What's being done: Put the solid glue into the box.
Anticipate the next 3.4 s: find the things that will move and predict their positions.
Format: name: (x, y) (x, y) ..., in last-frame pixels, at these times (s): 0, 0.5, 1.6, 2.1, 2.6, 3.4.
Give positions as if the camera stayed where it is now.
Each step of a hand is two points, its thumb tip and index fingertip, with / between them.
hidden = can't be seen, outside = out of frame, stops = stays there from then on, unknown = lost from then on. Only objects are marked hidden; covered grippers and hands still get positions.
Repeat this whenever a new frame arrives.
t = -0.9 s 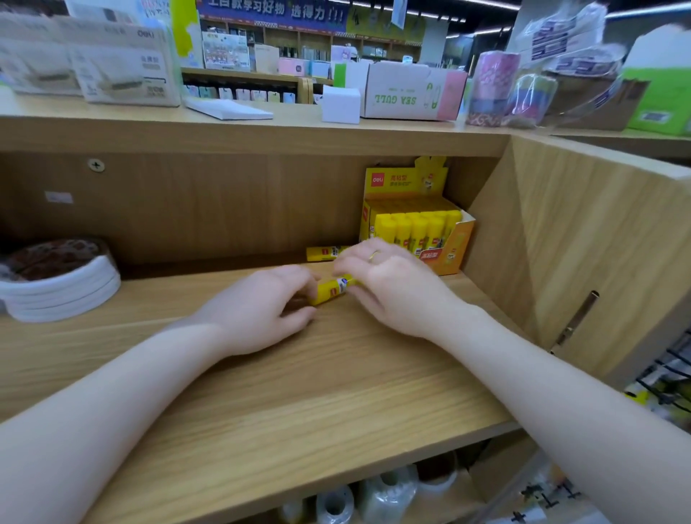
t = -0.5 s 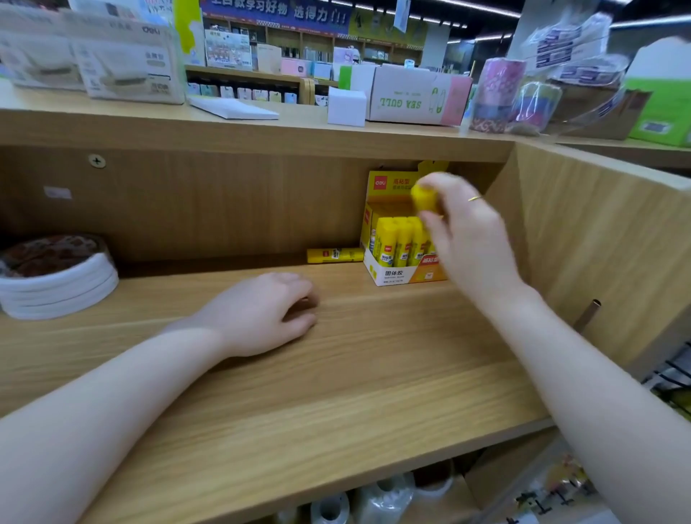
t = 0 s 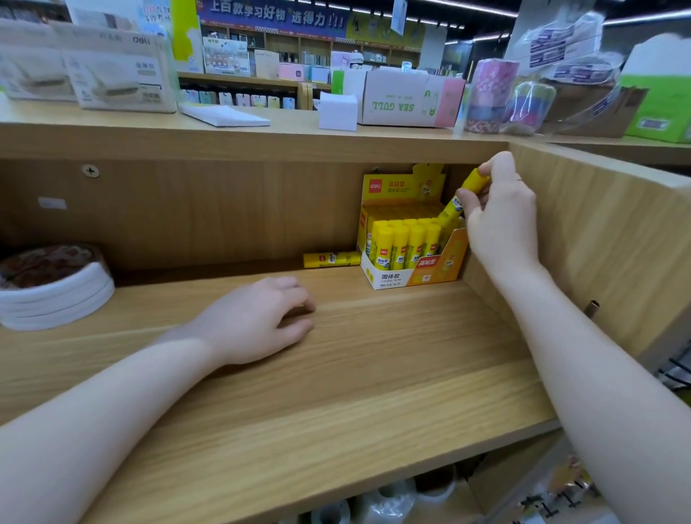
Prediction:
yellow glue stick: (463, 194) (446, 221) hidden hidden hidden hidden
yellow glue stick: (330, 259) (330, 259) (330, 259) (362, 203) (473, 199) hidden
left hand: (316, 320)/(319, 307) (316, 317)/(321, 303) (297, 314)/(299, 299) (299, 276)/(300, 256) (407, 261)/(406, 206) (384, 264)/(385, 217)
right hand: (461, 186)/(477, 174) (442, 219)/(448, 205) (374, 237)/(364, 230) (369, 213)/(358, 178) (485, 188)/(478, 163) (465, 247)/(454, 233)

